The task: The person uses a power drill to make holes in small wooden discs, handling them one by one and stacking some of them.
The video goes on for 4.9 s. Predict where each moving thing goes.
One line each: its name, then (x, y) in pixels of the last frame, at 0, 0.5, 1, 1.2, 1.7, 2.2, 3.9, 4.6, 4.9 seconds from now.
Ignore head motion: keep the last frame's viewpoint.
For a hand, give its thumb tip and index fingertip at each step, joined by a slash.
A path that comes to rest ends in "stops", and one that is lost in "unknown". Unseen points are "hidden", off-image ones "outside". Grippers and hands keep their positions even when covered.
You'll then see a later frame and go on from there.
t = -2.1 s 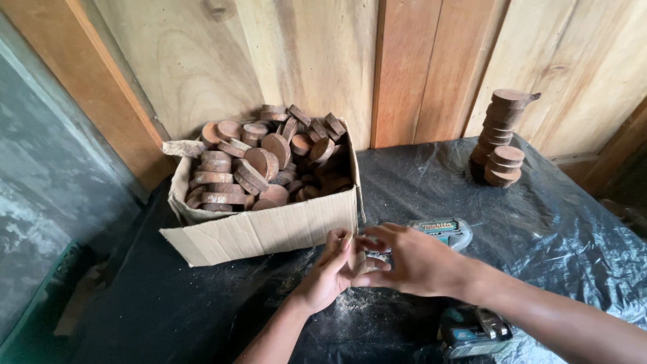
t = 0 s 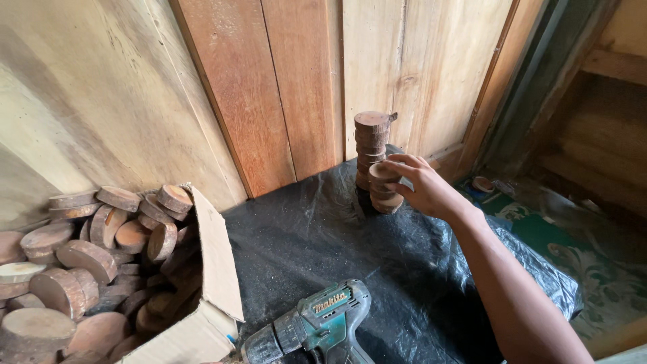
reddish-brown wooden disc: (162, 242) (162, 242) (162, 242) (162, 242) (162, 242) (162, 242) (158, 278) (147, 294) (124, 319)
right hand: (389, 186)/(379, 164) (374, 183)/(388, 164) (370, 188)/(392, 150) (369, 179)/(390, 139) (338, 360)/outside (343, 349)/(393, 340) (350, 348)/(391, 347) (337, 360)/(386, 344) (336, 363)/(385, 345)

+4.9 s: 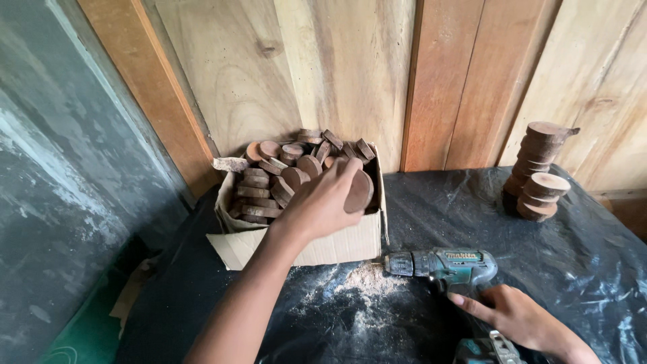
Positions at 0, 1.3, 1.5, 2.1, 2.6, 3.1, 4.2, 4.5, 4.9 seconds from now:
reddish-brown wooden disc: (357, 192) (366, 264) (367, 265) (369, 266) (369, 269) (367, 265) (373, 268) stops
teal Makita cordless drill: (458, 272) (465, 271) (490, 268) (499, 255) (481, 271) (476, 268) stops
left hand: (357, 218)/(358, 174) (377, 283)/(376, 250) (376, 285)/(376, 252) (368, 265)/(379, 246) (374, 267)/(380, 258) (368, 260)/(379, 247) (363, 258)/(379, 253) stops
right hand: (453, 301)/(502, 309) (457, 291)/(456, 298) (490, 283)/(480, 286) (497, 261)/(469, 265) (477, 279)/(454, 289) (470, 281)/(441, 290) (466, 291)/(448, 291) (467, 298)/(447, 294) (468, 297)/(447, 293)

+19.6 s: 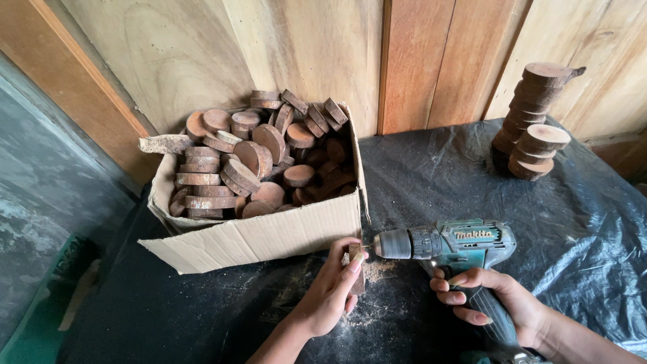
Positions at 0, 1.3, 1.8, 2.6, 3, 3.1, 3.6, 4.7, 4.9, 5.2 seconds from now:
left hand: (356, 260)/(365, 249) (359, 261)/(367, 252) (361, 261)/(369, 252) (362, 263)/(369, 251) (363, 263)/(370, 252) (363, 263)/(371, 252) (370, 272)/(368, 253) (375, 278)/(371, 252) stops

